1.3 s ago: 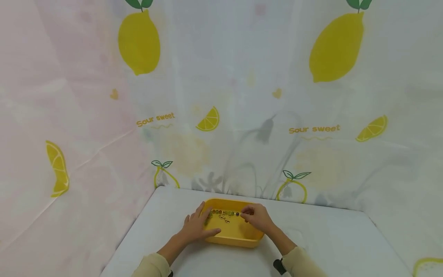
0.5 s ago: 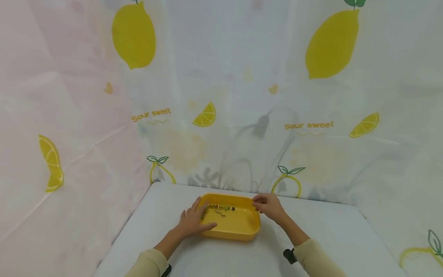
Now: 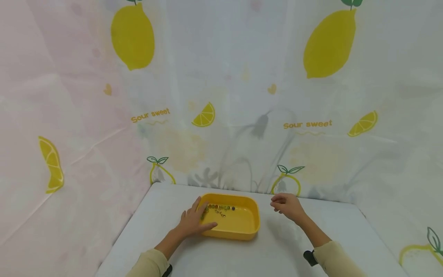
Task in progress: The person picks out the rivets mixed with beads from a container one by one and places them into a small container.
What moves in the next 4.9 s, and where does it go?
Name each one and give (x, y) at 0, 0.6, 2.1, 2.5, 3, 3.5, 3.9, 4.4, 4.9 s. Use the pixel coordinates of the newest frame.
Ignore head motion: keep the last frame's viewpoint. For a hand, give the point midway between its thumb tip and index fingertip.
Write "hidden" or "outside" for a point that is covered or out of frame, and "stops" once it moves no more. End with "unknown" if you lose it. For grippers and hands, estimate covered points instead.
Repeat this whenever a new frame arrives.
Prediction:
small metal rivet: (271, 202) (284, 205) (292, 215) stops
right hand: (268, 204) (281, 207) (289, 218) stops

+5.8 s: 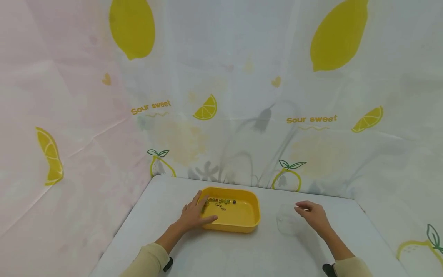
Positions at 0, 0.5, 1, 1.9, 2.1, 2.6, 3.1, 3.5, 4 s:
right hand: (293, 208) (307, 194) (306, 192) (284, 188) (276, 189) (259, 192) (243, 195) (233, 197) (224, 199)

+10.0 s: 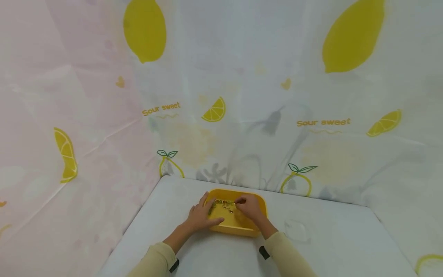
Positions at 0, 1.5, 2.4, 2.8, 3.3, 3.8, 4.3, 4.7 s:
small metal rivet: (235, 203) (243, 206) (281, 202) (293, 206) (299, 209) (302, 212) stops
right hand: (232, 207) (238, 208) (278, 203) (289, 207) (296, 211) (300, 213) stops

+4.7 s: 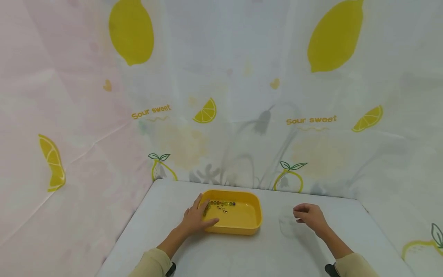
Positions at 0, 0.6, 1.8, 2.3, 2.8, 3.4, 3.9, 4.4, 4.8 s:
right hand: (291, 212) (290, 213) (288, 212) (288, 212) (288, 212) (304, 196) (311, 200) (309, 200) (303, 199)

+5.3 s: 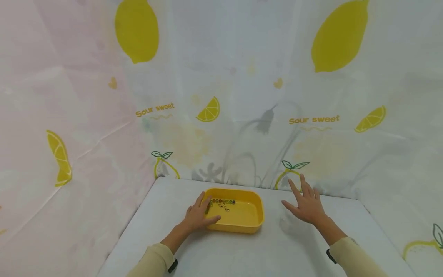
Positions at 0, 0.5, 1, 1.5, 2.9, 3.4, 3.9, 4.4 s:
right hand: (284, 192) (264, 194) (252, 196) (246, 197) (232, 202) (230, 202) (228, 202) (223, 202)

